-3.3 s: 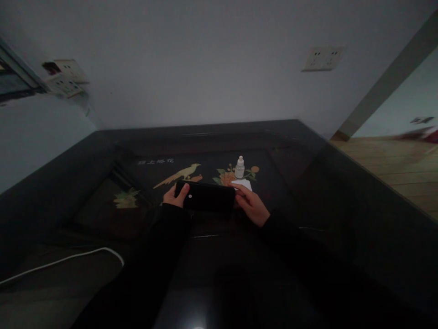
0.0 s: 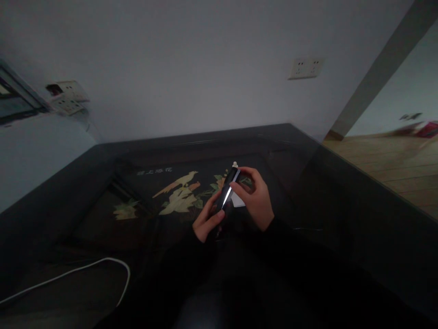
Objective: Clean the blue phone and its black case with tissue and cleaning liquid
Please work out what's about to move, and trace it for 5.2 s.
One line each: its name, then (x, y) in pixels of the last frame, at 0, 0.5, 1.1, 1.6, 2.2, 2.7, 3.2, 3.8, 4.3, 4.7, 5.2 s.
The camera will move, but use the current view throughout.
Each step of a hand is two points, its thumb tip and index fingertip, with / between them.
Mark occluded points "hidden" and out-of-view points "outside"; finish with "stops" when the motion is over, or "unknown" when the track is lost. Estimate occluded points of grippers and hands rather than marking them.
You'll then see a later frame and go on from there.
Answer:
blue smartphone: (227, 196) (231, 198) (232, 198) (230, 193) (229, 191) (219, 180) (204, 192) (207, 189) (213, 193) (217, 197) (217, 197)
black phone case: (224, 195) (227, 197) (224, 196) (218, 191) (209, 193) (181, 195) (183, 202) (184, 201) (183, 201) (187, 199) (187, 199)
left hand: (225, 211)/(221, 192) (219, 210)/(221, 192) (224, 211)/(220, 194) (219, 206)/(215, 192) (210, 207)/(205, 189) (176, 188)/(191, 186) (178, 195)/(176, 189) (182, 203)/(176, 187) (182, 204)/(179, 191) (187, 203)/(182, 191) (190, 202)/(184, 190)
right hand: (233, 183)/(239, 171) (234, 189)/(244, 178) (231, 191)/(235, 179) (224, 198)/(233, 175) (218, 213)/(234, 166) (209, 188)/(219, 154) (198, 196)/(208, 176) (208, 185)/(212, 179) unknown

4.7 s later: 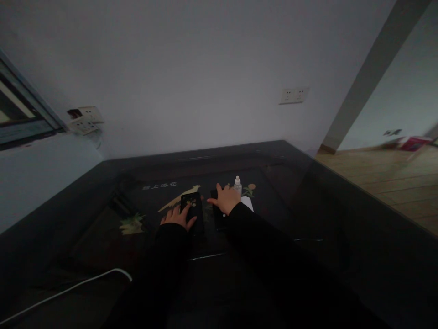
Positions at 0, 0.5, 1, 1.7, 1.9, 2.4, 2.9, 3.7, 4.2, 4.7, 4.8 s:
small white bottle cap: (237, 177) (237, 177) (237, 177) (237, 176) (237, 176) (237, 176) (238, 176) (242, 183) (244, 169) (238, 177) (238, 177)
left hand: (194, 216)/(189, 204) (197, 215)/(191, 203) (214, 208)/(211, 193) (241, 186)/(236, 184) stops
right hand: (208, 200)/(219, 186) (247, 213)/(242, 209) (251, 199)/(247, 196) (236, 180)/(235, 179) (236, 180)/(236, 176) (236, 178)/(236, 177) (237, 175)/(236, 176) (241, 184)/(241, 185) (247, 166)/(245, 165) (236, 179)/(236, 179) (235, 177)/(239, 179)

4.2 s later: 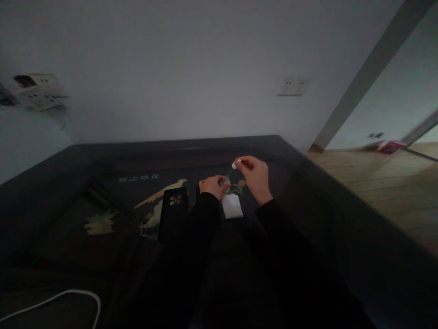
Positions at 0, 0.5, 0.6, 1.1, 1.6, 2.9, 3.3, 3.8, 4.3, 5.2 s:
black phone case: (173, 214) (173, 214) (173, 214) (173, 214) (174, 216) (215, 263) (223, 268) (221, 262) (219, 264) (223, 273)
white tissue: (232, 206) (232, 206) (232, 206) (230, 206) (237, 206) (215, 225) (226, 236) (245, 218) (233, 228) (238, 228)
small white bottle cap: (234, 165) (226, 174) stops
left hand: (230, 184)/(224, 180) (229, 183)/(224, 182) (230, 183)/(225, 182) (229, 183)/(223, 173) (172, 209)/(165, 198) (211, 265)/(207, 231) (213, 275)/(216, 236) (208, 271)/(211, 234) (208, 270)/(211, 233) (211, 278)/(217, 243)
right hand: (237, 162)/(235, 161) (224, 176)/(225, 176) (223, 174)/(228, 176) (231, 206)/(242, 203) (238, 205)/(240, 198) (222, 235)/(209, 227) (229, 241)/(217, 239) (249, 223)/(240, 216) (239, 231)/(226, 226) (241, 229)/(231, 223)

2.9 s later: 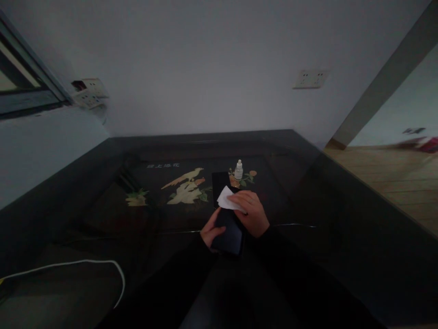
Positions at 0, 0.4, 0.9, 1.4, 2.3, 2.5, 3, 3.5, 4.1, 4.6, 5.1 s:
black phone case: (229, 227) (235, 229) (233, 225) (231, 227) (235, 231) (235, 231) (234, 232) (233, 232) (232, 223) (231, 216) (226, 217)
white tissue: (229, 199) (238, 208) (255, 194) (245, 202) (249, 202) (246, 204) (249, 201) (234, 222) (236, 218) (219, 258) (232, 228)
left hand: (226, 227)/(222, 207) (228, 233)/(230, 209) (225, 228)/(226, 207) (224, 229)/(226, 207) (226, 234)/(231, 212) (228, 235)/(233, 212) (227, 234)/(233, 210) (224, 219)/(230, 206) unknown
right hand: (235, 206)/(225, 198) (241, 211)/(232, 208) (258, 196)/(251, 190) (250, 204)/(239, 198) (251, 201)/(243, 196) (249, 202)/(240, 198) (249, 203)/(241, 198) (238, 217)/(229, 212) (232, 223)/(225, 219) (223, 241)/(217, 238) (232, 226)/(226, 223)

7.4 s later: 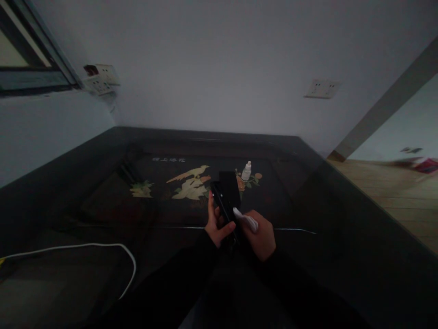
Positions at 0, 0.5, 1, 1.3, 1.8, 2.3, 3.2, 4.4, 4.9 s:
black phone case: (224, 212) (228, 214) (227, 213) (230, 212) (234, 219) (232, 217) (231, 214) (225, 208) (225, 208)
white tissue: (246, 219) (233, 190) (248, 206) (239, 189) (237, 186) (241, 190) (238, 188) (234, 237) (233, 238)
left hand: (233, 223)/(210, 196) (238, 228)/(216, 198) (232, 219)/(214, 197) (233, 221)/(217, 197) (221, 212)/(227, 198) (220, 210)/(223, 195) (230, 215)/(223, 193) (211, 202)/(236, 207) (210, 203)/(237, 207)
right hand: (241, 218)/(241, 224) (229, 191)/(228, 195) (242, 206)/(242, 210) (234, 189)/(233, 190) (239, 188)/(232, 187) (240, 191)/(236, 190) (228, 187)/(228, 186) (231, 236)/(225, 239) (233, 239)/(225, 241)

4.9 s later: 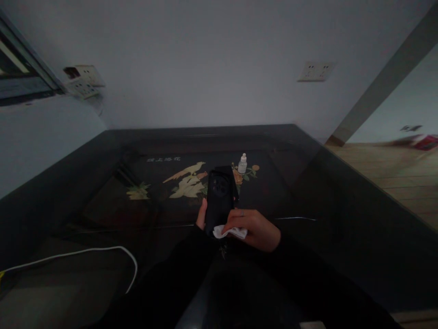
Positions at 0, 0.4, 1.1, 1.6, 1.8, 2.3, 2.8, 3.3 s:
black phone case: (220, 203) (230, 215) (235, 222) (239, 222) (233, 216) (221, 204) (221, 205) (234, 219)
white tissue: (229, 232) (256, 194) (252, 196) (256, 195) (256, 196) (237, 219) (233, 241) (250, 205)
left hand: (205, 199)/(233, 201) (218, 202)/(240, 210) (227, 207)/(243, 211) (230, 217)/(232, 199) unknown
right hand: (229, 234)/(221, 236) (249, 193)/(248, 196) (257, 195)/(247, 193) (255, 195)/(251, 194) (251, 195)/(250, 199) (235, 221)/(234, 223) (230, 243)/(227, 238) (251, 205)/(243, 202)

